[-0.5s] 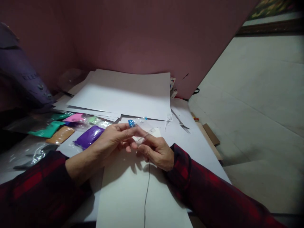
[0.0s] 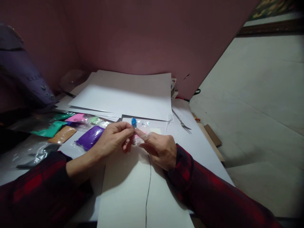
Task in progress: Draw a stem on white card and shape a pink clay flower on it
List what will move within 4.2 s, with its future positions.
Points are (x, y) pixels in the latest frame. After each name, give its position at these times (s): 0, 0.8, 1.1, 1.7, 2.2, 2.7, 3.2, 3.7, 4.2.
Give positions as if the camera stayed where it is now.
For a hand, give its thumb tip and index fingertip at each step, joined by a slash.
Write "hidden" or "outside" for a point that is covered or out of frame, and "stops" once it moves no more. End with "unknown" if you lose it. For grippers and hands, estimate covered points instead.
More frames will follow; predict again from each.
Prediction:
left hand: (138, 130)/(134, 139) (147, 147)/(142, 141) (138, 141)/(139, 145) (138, 142)/(140, 149) (138, 142)/(140, 148) (135, 125)/(132, 131) (135, 123)/(132, 130) (140, 129)/(136, 136) (135, 131)/(132, 138)
right hand: (142, 146)/(135, 131) (142, 147)/(143, 121) (144, 149)/(140, 125) (138, 145)/(138, 134) (138, 147)/(140, 141) (141, 146)/(136, 133) (141, 146)/(133, 134) (141, 146)/(136, 130) (144, 144)/(134, 131)

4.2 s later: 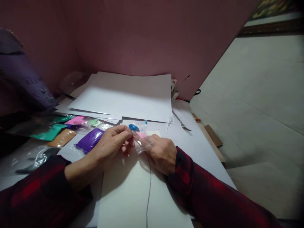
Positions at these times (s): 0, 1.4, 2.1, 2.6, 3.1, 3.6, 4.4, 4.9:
left hand: (135, 135)/(132, 141) (138, 133)/(133, 141) (137, 135)/(130, 142) (135, 135)/(130, 142) (136, 137)/(131, 146) (138, 136)/(133, 145) (141, 134)/(140, 141) (141, 135)/(139, 139)
right hand: (144, 147)/(135, 134) (145, 146)/(136, 133) (144, 150)/(136, 135) (143, 149)/(137, 130) (141, 149)/(135, 135) (141, 149)/(137, 136) (146, 144)/(141, 141) (141, 147)/(139, 139)

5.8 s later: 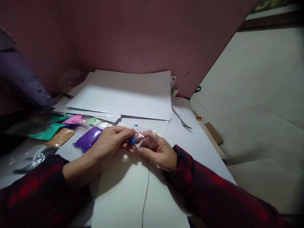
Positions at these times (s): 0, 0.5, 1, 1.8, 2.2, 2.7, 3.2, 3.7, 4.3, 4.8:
small clear plastic bag with blue clay: (143, 136) (140, 132) (141, 135) (142, 136) (142, 131) (145, 134) (145, 138) (147, 131) (147, 135) (146, 136)
left hand: (138, 131)/(138, 139) (134, 126)/(133, 134) (137, 129)/(135, 139) (138, 130)/(137, 139) (145, 145)/(142, 141) (140, 145)/(139, 154) (146, 155)/(147, 164) (140, 129)/(140, 133) (142, 131)/(138, 137) (142, 133)/(138, 138)
right hand: (138, 151)/(135, 142) (153, 132)/(146, 130) (144, 140)/(139, 138) (147, 142)/(137, 139) (146, 142)/(139, 126) (144, 143)/(140, 124) (145, 144)/(137, 135) (147, 135)/(145, 127) (145, 141)/(141, 134) (140, 142)/(137, 137)

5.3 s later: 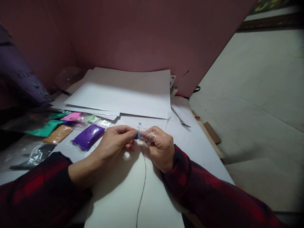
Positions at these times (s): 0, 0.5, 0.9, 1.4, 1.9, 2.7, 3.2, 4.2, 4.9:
left hand: (141, 131)/(138, 137) (139, 130)/(134, 135) (139, 130)/(136, 134) (139, 130)/(136, 134) (141, 132)/(137, 136) (141, 132)/(137, 136) (141, 130)/(136, 137) (139, 130)/(134, 138) (137, 127)/(132, 135)

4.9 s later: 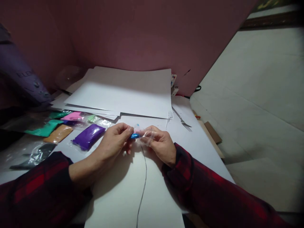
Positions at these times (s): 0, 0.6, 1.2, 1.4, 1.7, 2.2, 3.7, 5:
small clear plastic bag with blue clay: (143, 134) (144, 134) (146, 130) (147, 126) (144, 124) (141, 126) (146, 122) (143, 134)
left hand: (138, 127)/(133, 134) (138, 126)/(134, 133) (138, 128)/(133, 128) (135, 126)/(130, 124) (146, 142)/(145, 135) (135, 134)/(135, 136) (145, 128)/(143, 124) (143, 135)/(142, 136)
right hand: (140, 138)/(137, 134) (141, 139)/(138, 132) (143, 135)/(140, 129) (146, 131)/(143, 125) (144, 140)/(139, 120) (143, 144)/(134, 132) (150, 125)/(153, 122) (145, 139)/(149, 126)

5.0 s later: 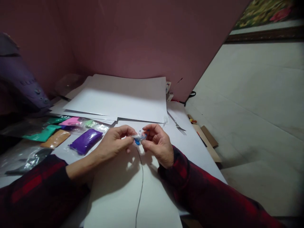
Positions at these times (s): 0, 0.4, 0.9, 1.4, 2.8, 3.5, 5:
left hand: (138, 139)/(138, 140) (137, 138)/(136, 135) (140, 146)/(141, 149) (142, 147)/(142, 147) (138, 131)/(135, 139) (140, 134)/(140, 141) (140, 140)/(131, 141)
right hand: (140, 143)/(145, 130) (141, 142)/(146, 130) (142, 139)/(148, 129) (141, 137)/(147, 130) (141, 139)/(144, 135) (145, 135)/(146, 134) (145, 144)/(139, 138)

